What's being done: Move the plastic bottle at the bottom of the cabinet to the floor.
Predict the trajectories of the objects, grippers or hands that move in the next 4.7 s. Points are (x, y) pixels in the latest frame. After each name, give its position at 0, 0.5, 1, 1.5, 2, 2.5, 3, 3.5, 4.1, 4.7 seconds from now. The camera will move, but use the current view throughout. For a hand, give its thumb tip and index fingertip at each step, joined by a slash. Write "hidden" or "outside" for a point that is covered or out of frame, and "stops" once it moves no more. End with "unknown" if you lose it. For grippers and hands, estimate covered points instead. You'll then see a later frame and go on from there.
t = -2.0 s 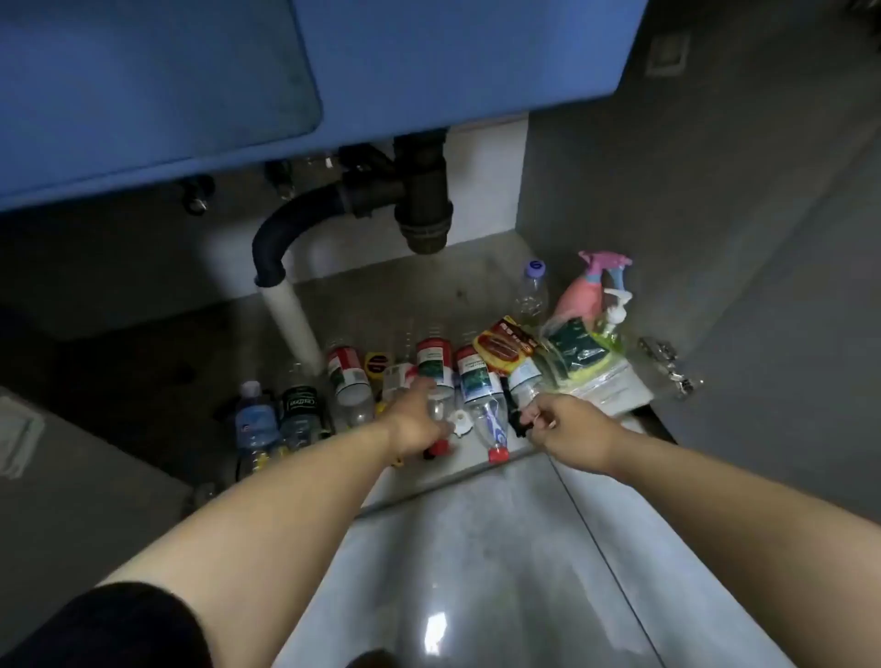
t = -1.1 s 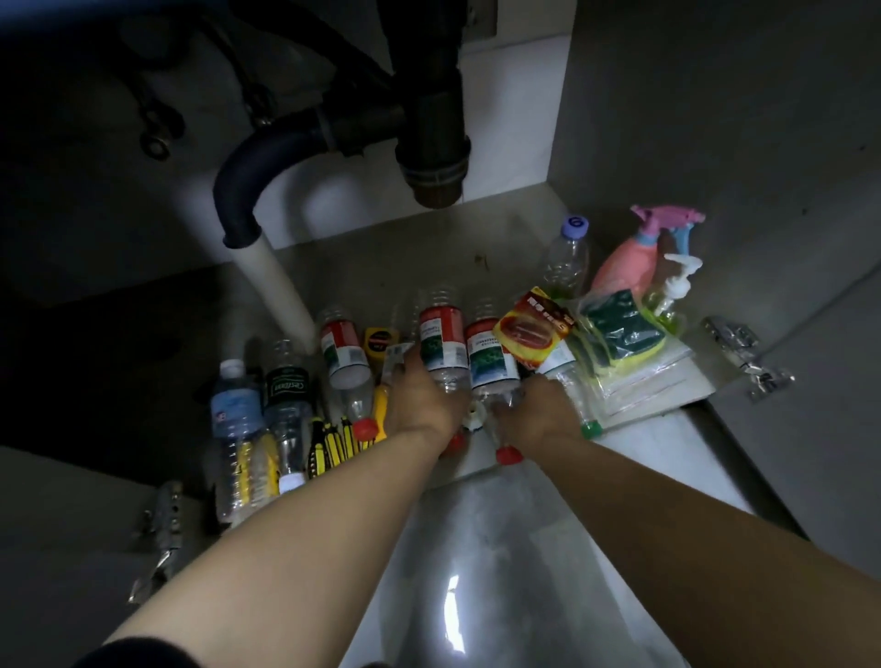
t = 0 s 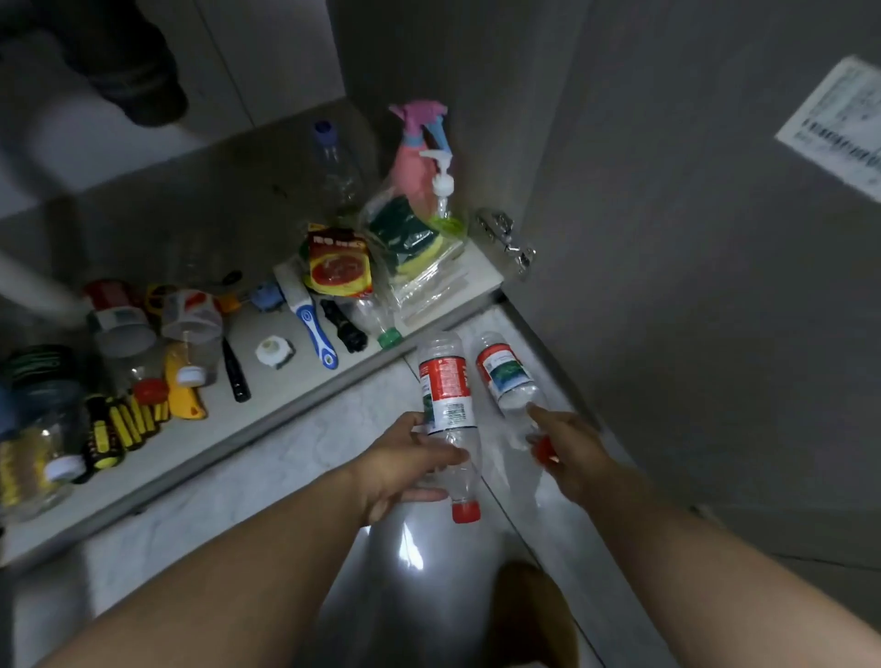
red-label plastic bottle with red cap: (450, 420) (459, 405) (488, 382) (506, 355) (496, 344) stops
red-label plastic bottle with red cap: (513, 387) (527, 346) (525, 335) stops
green-and-white-label bottle with green cap: (368, 306) (368, 306) (368, 306) (368, 306) (368, 306) (341, 280) (292, 274) (353, 318) (477, 395) (472, 372)
clear bottle with white-and-orange label: (193, 315) (193, 315) (193, 315) (193, 315) (189, 294) (201, 302) (203, 301) (216, 281) (433, 430) (437, 404)
left hand: (468, 457)/(447, 421) (485, 425)/(467, 409) (471, 410)/(448, 396) (375, 398)/(386, 387) (213, 336)/(203, 322) (206, 354)/(164, 346) (221, 349)/(183, 343) (224, 350)/(199, 336) (434, 519)/(432, 488) (475, 446)/(449, 410)
right hand: (524, 410)/(532, 420) (544, 396)/(544, 394) (516, 414)/(515, 413) (531, 409)/(549, 416) (372, 345)/(401, 326) (367, 340)/(379, 343) (331, 333)/(333, 344) (414, 381)/(415, 391) (505, 449)/(508, 461) (503, 439)/(518, 435)

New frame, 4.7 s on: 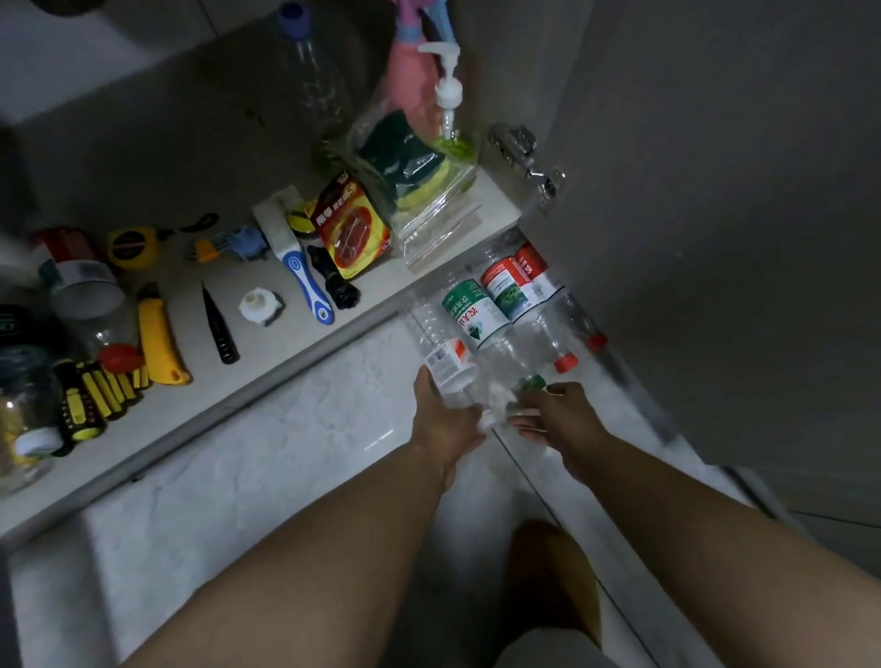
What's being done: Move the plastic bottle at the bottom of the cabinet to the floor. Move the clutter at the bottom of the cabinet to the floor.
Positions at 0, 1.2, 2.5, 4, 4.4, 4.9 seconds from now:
green-and-white-label bottle with green cap: (486, 324) (453, 312) (453, 312) (453, 312) hidden hidden
clear bottle with white-and-orange label: (447, 359) (433, 371) stops
red-label plastic bottle with red cap: (85, 289) (85, 289) (76, 240) (519, 321) hidden hidden
dark-green-label bottle with white cap: (19, 358) outside outside (471, 342) (432, 353) (432, 353)
left hand: (492, 406)/(462, 366) (42, 406)/(56, 376) (44, 322)/(26, 310) (482, 354)/(446, 342) (344, 348)/(346, 318) outside
right hand: (522, 396)/(537, 391) (265, 402)/(269, 391) (121, 304)/(131, 303) (532, 361)/(550, 310) (480, 350)/(467, 291) (159, 384)/(140, 365)

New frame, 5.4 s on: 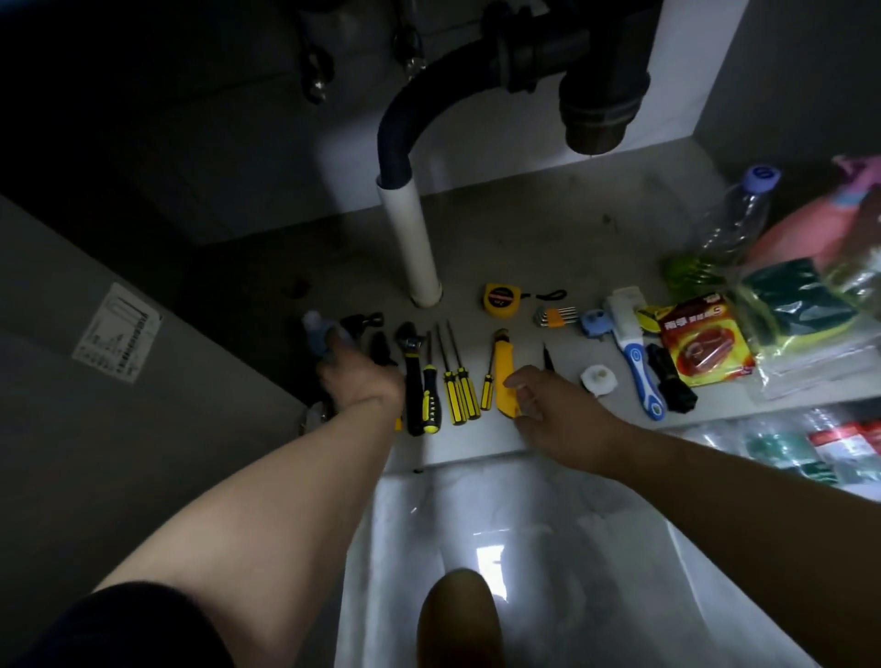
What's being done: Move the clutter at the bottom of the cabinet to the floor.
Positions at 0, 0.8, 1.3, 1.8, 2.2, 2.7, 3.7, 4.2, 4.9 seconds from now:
blue-label plastic bottle: (328, 350) (870, 346) outside (786, 544) (787, 525) outside stops
red-and-yellow blister pack: (705, 340) (710, 344) (700, 338) (690, 365) (698, 390) (753, 423) (771, 443) (800, 455) outside
left hand: (387, 358)/(335, 332) (702, 380)/(709, 325) (722, 361)/(702, 324) (714, 402)/(707, 350) (718, 423)/(706, 372) (767, 463)/(769, 405) (786, 480)/(786, 424) (809, 494)/(820, 433) (767, 471)/(784, 454)
right hand: (517, 419)/(506, 387) (799, 364)/(808, 341) (831, 475)/(840, 437) (706, 557)/(734, 506) (707, 534)/(730, 493) outside outside outside outside

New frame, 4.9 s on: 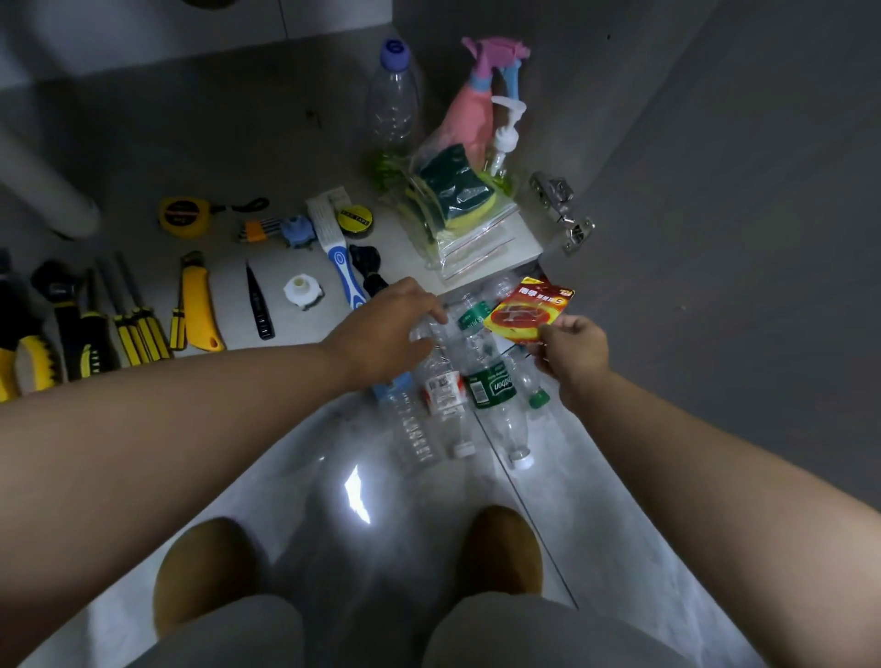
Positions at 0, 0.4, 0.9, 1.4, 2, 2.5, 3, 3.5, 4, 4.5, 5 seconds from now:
red-label plastic bottle with red cap: (534, 326) (536, 330) (536, 330) (536, 330) (544, 330) (541, 319) (538, 322) (549, 338) stops
dark-green-label bottle with white cap: (494, 393) (494, 393) (473, 386) (471, 365) (499, 369) stops
blue-label plastic bottle: (403, 410) (394, 422) (389, 402) (398, 394) (403, 396) (402, 396) (404, 412) (397, 393) stops
red-and-yellow blister pack: (527, 311) (504, 320) (499, 309) stops
bagged green-and-yellow sponges: (461, 202) (461, 202) (461, 202) (461, 202) (461, 202) (461, 202) (461, 202) (455, 200) (450, 203) (509, 292) (594, 485)
left hand: (432, 340)/(446, 321) (406, 399)/(423, 361) (391, 435)/(407, 374) (398, 429)/(415, 378) (400, 423)/(416, 376) (398, 421)/(413, 371) (419, 380)/(421, 350) (404, 250)/(408, 257) (449, 198)/(410, 219) (523, 265)/(475, 215) (592, 434)/(563, 424)
right hand: (544, 330)/(549, 325) (537, 353)/(538, 349) (489, 423)/(494, 376) (484, 395)/(496, 349) (536, 380)/(540, 350) (534, 376)/(541, 322) (525, 333)/(528, 293) (452, 203)/(507, 224) (460, 243)/(460, 243) (520, 337)/(510, 339) (603, 471)/(574, 460)

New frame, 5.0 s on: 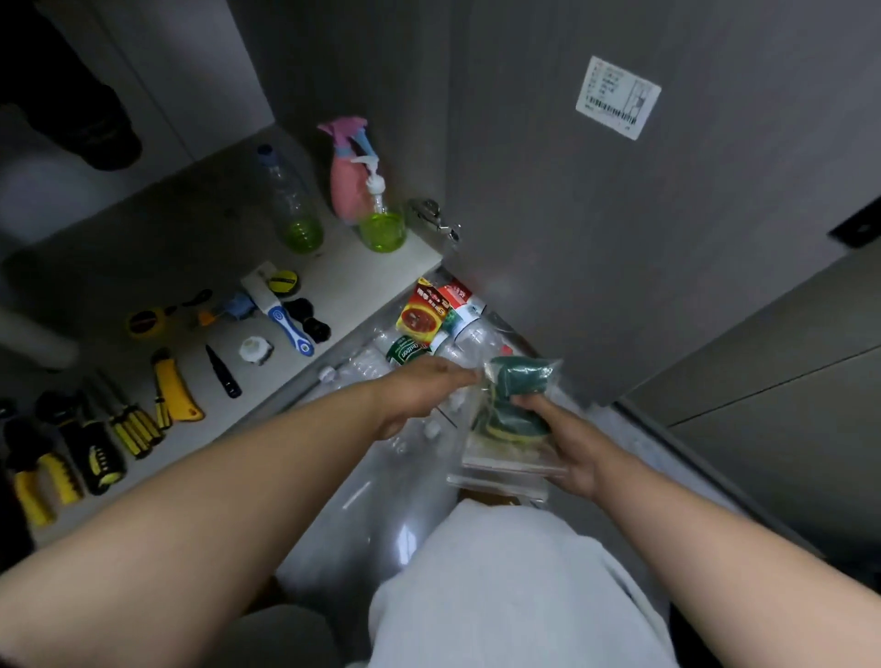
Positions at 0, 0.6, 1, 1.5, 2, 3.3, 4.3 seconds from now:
bagged green-and-yellow sponges: (513, 417) (526, 397) (521, 389) stops
pump bottle of green soap: (381, 215) (381, 215) (381, 215) (381, 215) (381, 215) (308, 275) (412, 334)
pink spray bottle: (347, 179) (347, 179) (347, 179) (347, 179) (347, 179) (345, 182) (546, 375)
left hand: (482, 374)/(472, 378) (457, 390)/(463, 343) (459, 377)/(476, 325) (462, 367)/(471, 316) (329, 284)/(333, 259) (290, 243)/(264, 236) (463, 345)/(423, 293)
right hand: (509, 402)/(494, 405) (526, 386)/(522, 394) (525, 371)/(535, 384) (539, 376)/(558, 395) (408, 271)/(413, 268) (334, 142)/(323, 118) (592, 336)/(607, 346)

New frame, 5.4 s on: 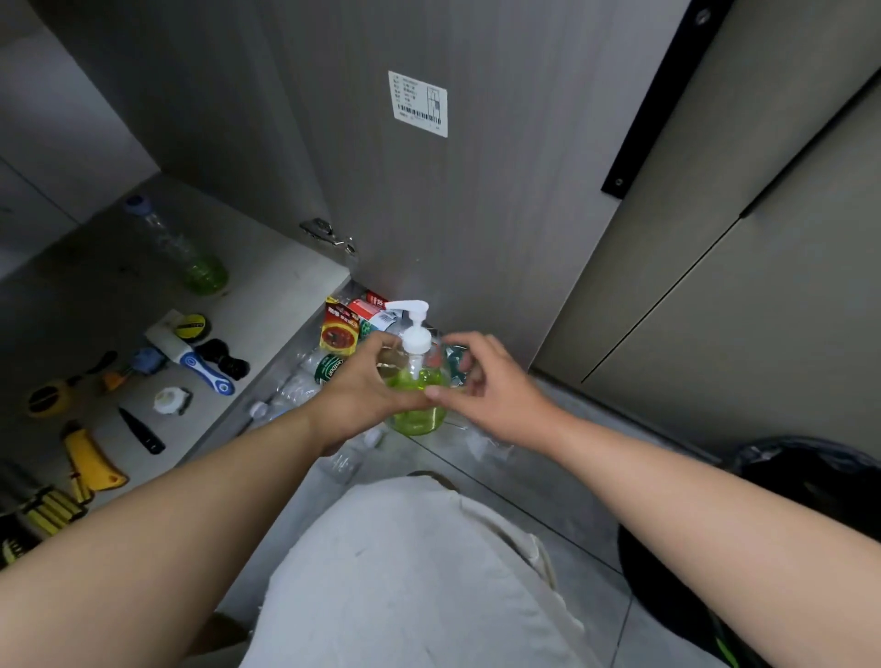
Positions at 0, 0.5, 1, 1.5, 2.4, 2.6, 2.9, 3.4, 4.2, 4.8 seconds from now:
pump bottle of green soap: (416, 381) (451, 426) (503, 449) (498, 446) (498, 446) (498, 446) (498, 446) (498, 446) (498, 446) hidden
purple-capped bottle with green liquid: (179, 248) (179, 248) (179, 248) (179, 248) (181, 259) (207, 272) (329, 360) (408, 429) stops
left hand: (442, 397)/(409, 344) (392, 397)/(390, 364) (359, 412)/(361, 398) (272, 393)/(279, 374) (166, 360)/(144, 330) (217, 335)/(146, 276) (339, 381)/(327, 335) (411, 448)/(398, 407) (199, 453)/(195, 424) (156, 419)/(161, 405)
right hand: (434, 387)/(445, 347) (450, 424)/(449, 400) (518, 453)/(500, 432) (418, 397)/(412, 378) (156, 233)/(150, 219) (182, 247)/(178, 234) (301, 327)/(300, 314) (375, 350)/(385, 354) (298, 390)/(302, 387) (215, 369)/(233, 354)

